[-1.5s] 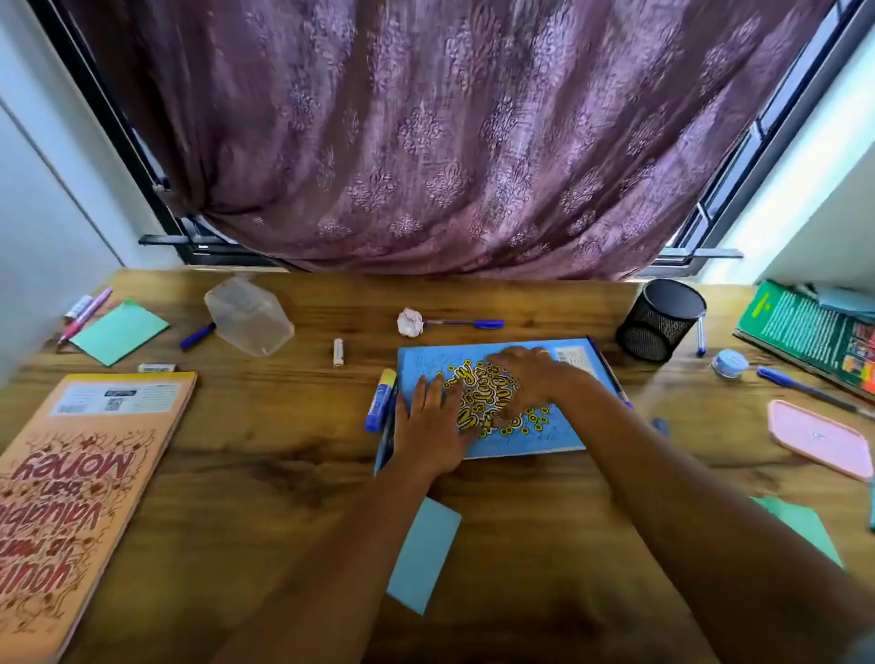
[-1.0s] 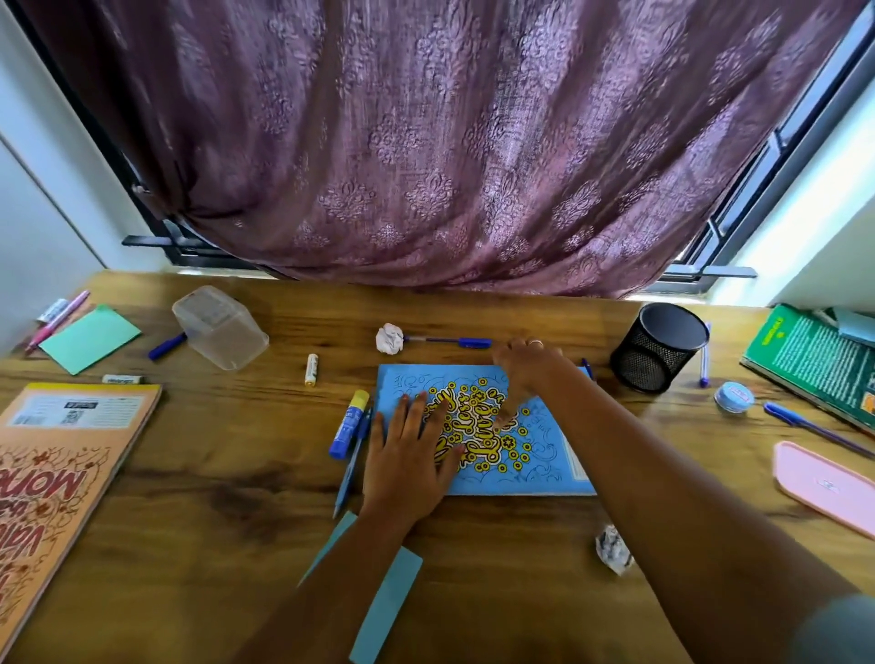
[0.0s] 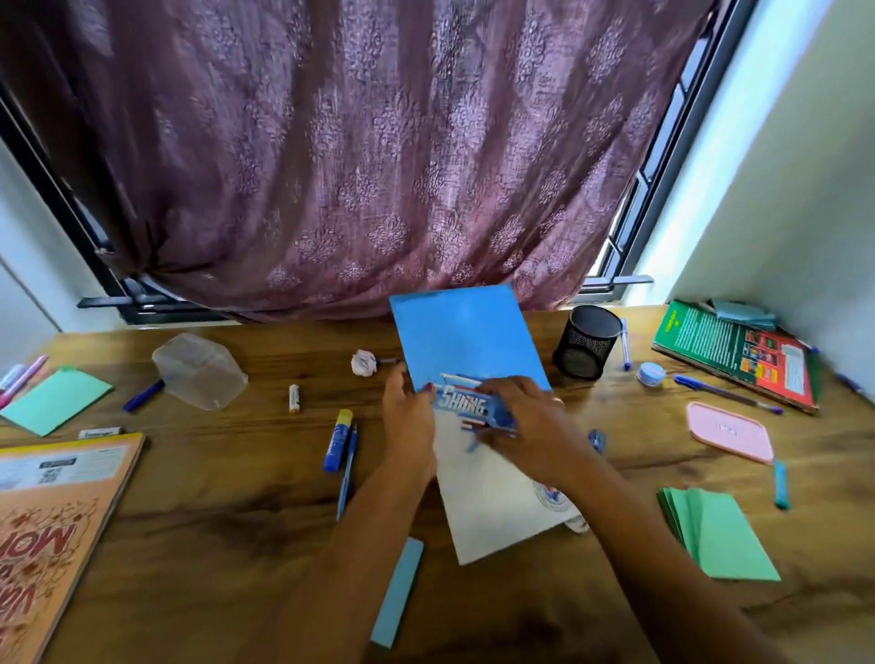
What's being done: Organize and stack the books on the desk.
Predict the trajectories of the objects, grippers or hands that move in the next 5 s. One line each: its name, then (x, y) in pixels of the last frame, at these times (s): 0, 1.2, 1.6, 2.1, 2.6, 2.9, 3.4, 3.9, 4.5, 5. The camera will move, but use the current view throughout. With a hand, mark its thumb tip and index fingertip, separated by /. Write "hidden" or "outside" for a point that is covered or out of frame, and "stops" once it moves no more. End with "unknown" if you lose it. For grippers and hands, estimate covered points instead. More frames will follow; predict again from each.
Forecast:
blue notebook with skier cover: (481, 418) (449, 448) stops
orange notebook with sunset car cover: (38, 534) (38, 534) (57, 552) (90, 538) (100, 492) (81, 475) (358, 368) (456, 409) (498, 416) (483, 433)
small white eraser: (100, 433) (100, 433) (100, 433) (100, 433) (100, 433) (100, 433) (100, 433) (87, 474) (175, 415) (172, 418)
left hand: (433, 386)/(418, 363) (104, 511)/(80, 499) outside outside outside outside (39, 590)/(49, 602) (109, 494)/(62, 481) (218, 431)/(175, 410) (218, 434)/(149, 418)
right hand: (475, 435)/(478, 389) (175, 545)/(186, 501) outside/(7, 650) (64, 645)/(92, 581) (89, 565)/(111, 497) (98, 517)/(81, 524) (379, 386)/(357, 391) (479, 398)/(463, 402) (527, 383)/(518, 393) (500, 401)/(497, 417)

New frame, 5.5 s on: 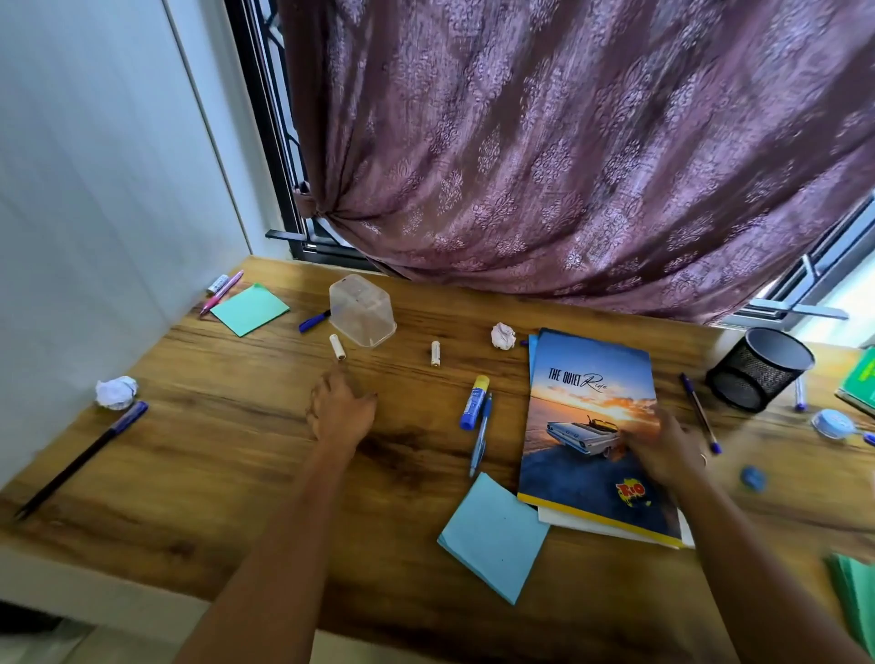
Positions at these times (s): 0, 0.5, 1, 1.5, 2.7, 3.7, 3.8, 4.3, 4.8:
orange notebook with sunset car cover: (593, 427) (584, 423) (555, 425) (502, 403) stops
green and red Illustrated Book of Why: hidden outside outside outside outside outside outside outside (793, 407)
left hand: (373, 392)/(333, 363) (584, 489)/(553, 431) (605, 434)/(554, 405) (865, 419)/(850, 400) outside outside outside outside (749, 339)/(744, 365)
right hand: (620, 433)/(647, 409) (609, 462)/(637, 428) (628, 475)/(635, 417) (814, 419)/(802, 400) outside outside outside outside (871, 425)/(854, 425)

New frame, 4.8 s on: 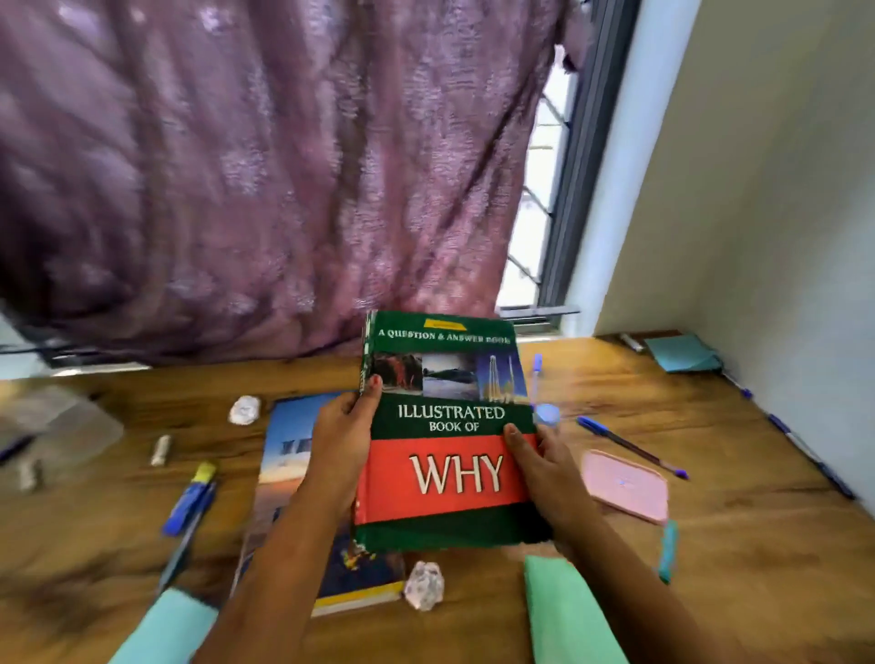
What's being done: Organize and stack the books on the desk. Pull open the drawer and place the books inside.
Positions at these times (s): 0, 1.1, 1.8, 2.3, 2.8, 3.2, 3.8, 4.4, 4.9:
blue notebook with skier cover: hidden hidden (271, 294) (287, 307) (282, 315) hidden hidden hidden hidden
orange notebook with sunset car cover: (294, 486) (348, 388) (351, 324) (363, 334) (364, 339) (362, 307) (360, 360) (358, 409) (350, 412)
green and red Illustrated Book of Why: (447, 429) (338, 497) (298, 458) (296, 464) (287, 470) (320, 456) (319, 492) (341, 517) (331, 521)
left hand: (378, 378)/(390, 401) (287, 456)/(284, 470) (206, 384)/(219, 377) (216, 408)/(226, 396) (202, 406)/(209, 394) (228, 463)/(255, 465) (232, 459)/(241, 487) (274, 500)/(267, 533) (272, 517)/(259, 505)
right hand: (502, 430)/(496, 432) (356, 488)/(363, 482) (343, 427)/(349, 412) (337, 454)/(358, 429) (326, 427)/(350, 402) (337, 461)/(367, 428) (359, 458)/(372, 476) (383, 491)/(397, 476) (377, 514)/(391, 477)

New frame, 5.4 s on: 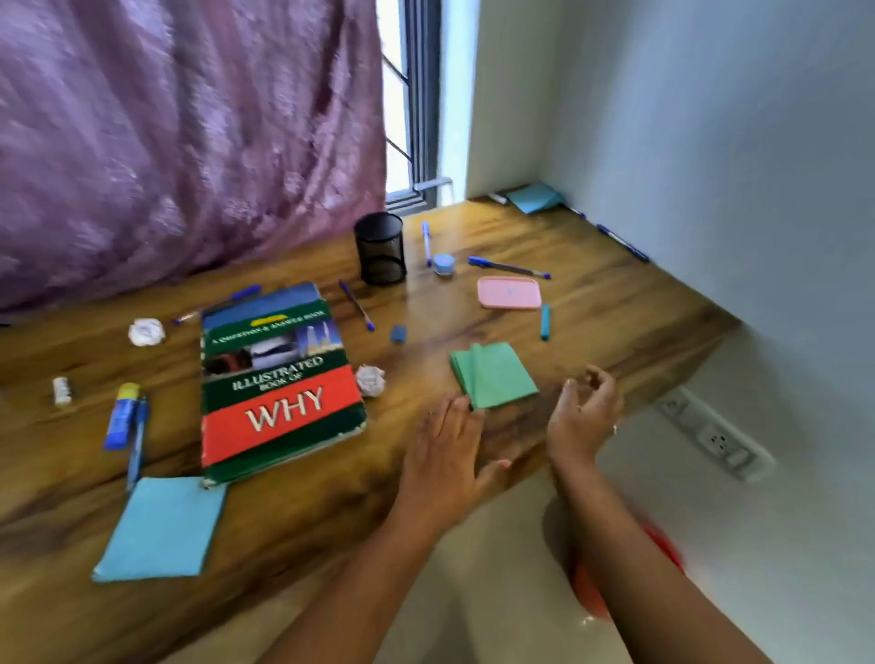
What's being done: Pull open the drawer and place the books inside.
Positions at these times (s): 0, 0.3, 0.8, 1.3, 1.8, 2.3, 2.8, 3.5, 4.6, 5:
wooden desk drawer: (547, 445) (547, 445) (524, 456) (514, 446) (514, 447) (513, 445) (555, 468) (575, 497) (627, 515) (612, 509)
left hand: (505, 457)/(479, 407) (509, 471)/(487, 424) (503, 469)/(490, 419) stops
right hand: (569, 382)/(585, 369) (573, 460)/(572, 464) (553, 456)/(521, 460) (561, 460)/(520, 465) (565, 467)/(518, 468) (557, 471)/(519, 477) (586, 503)/(547, 502) (599, 535)/(610, 499) outside outside

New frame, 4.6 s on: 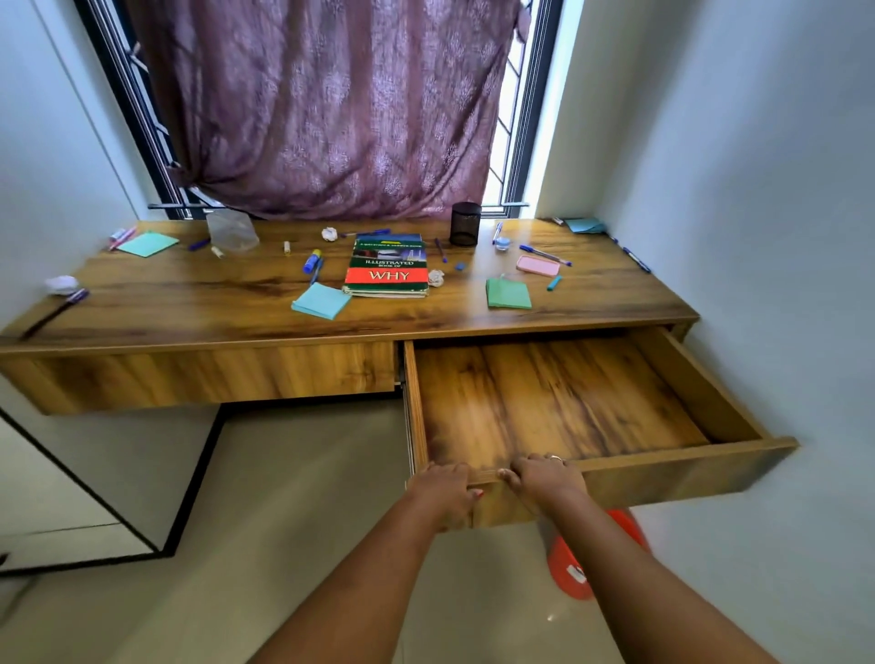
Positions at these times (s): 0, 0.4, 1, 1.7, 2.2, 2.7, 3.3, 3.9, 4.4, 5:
blue notebook with skier cover: hidden hidden hidden hidden hidden (356, 195) (391, 166) (393, 175) (407, 170) hidden
orange notebook with sunset car cover: (388, 238) (388, 238) (388, 238) (388, 238) (388, 238) (365, 206) (405, 203) (403, 213) (415, 204) (569, 278)
green and red Illustrated Book of Why: (387, 266) (387, 266) (387, 266) (385, 263) (390, 269) (400, 242) (386, 245) (387, 249) (398, 256) (572, 338)
left hand: (480, 485)/(464, 471) (481, 496)/(458, 466) (426, 399)/(430, 399) (357, 268)/(355, 269) (368, 266)/(365, 275) (379, 238)/(370, 240) (360, 213)/(349, 210) (352, 212)/(347, 211) (371, 240)/(360, 238) (541, 304)/(525, 322)
right hand: (500, 467)/(512, 473) (501, 470)/(510, 468) (441, 433)/(444, 428) (406, 285)/(420, 282) (405, 287)/(425, 280) (411, 276)/(423, 270) (411, 246)/(417, 224) (410, 265)/(419, 259) (426, 273)/(435, 268) (611, 328)/(603, 351)

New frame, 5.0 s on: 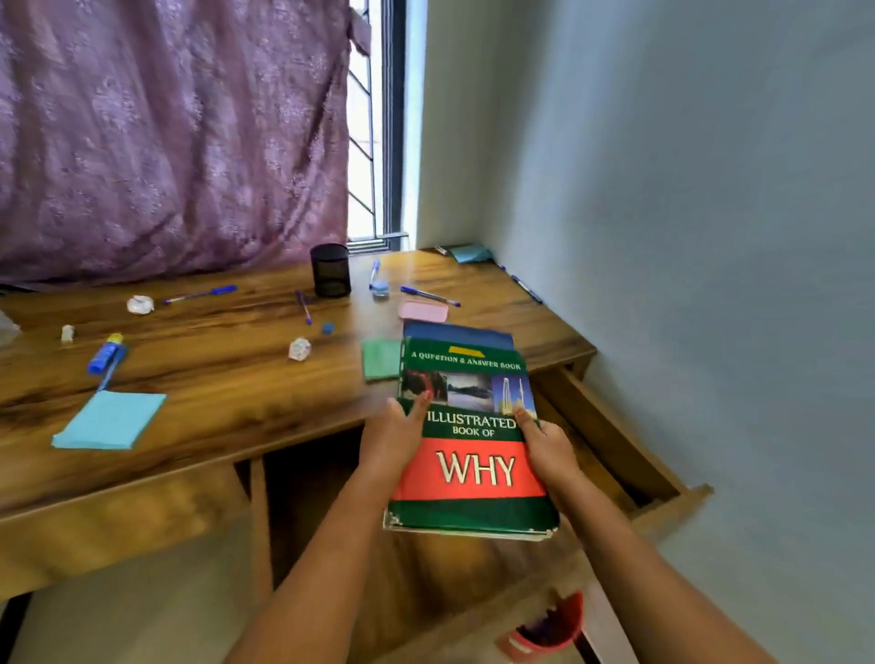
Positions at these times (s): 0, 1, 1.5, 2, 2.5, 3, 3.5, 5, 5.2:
orange notebook with sunset car cover: (458, 335) (478, 416) (493, 410) (508, 407) (512, 407) (512, 407) (512, 407) hidden hidden
green and red Illustrated Book of Why: (469, 433) (532, 477) (539, 467) (555, 460) (562, 457) (585, 475) (585, 475) hidden hidden
wooden desk drawer: (451, 548) (451, 548) (451, 548) (451, 548) (451, 548) (462, 524) (465, 519) (432, 449) (432, 443)
left hand: (425, 390)/(409, 415) (484, 501)/(488, 501) (510, 489)/(507, 484) (527, 483)/(523, 483) (521, 494)/(525, 492) (521, 555)/(511, 560) (506, 568)/(481, 530) (435, 428)/(407, 389) (422, 414)/(413, 378)
right hand: (513, 407)/(509, 438) (558, 466)/(564, 457) (580, 472)/(585, 458) (532, 492)/(551, 454) (538, 526)/(536, 468) (537, 537)/(535, 531) (532, 540)/(519, 509) (446, 415)/(443, 371) (457, 398)/(439, 366)

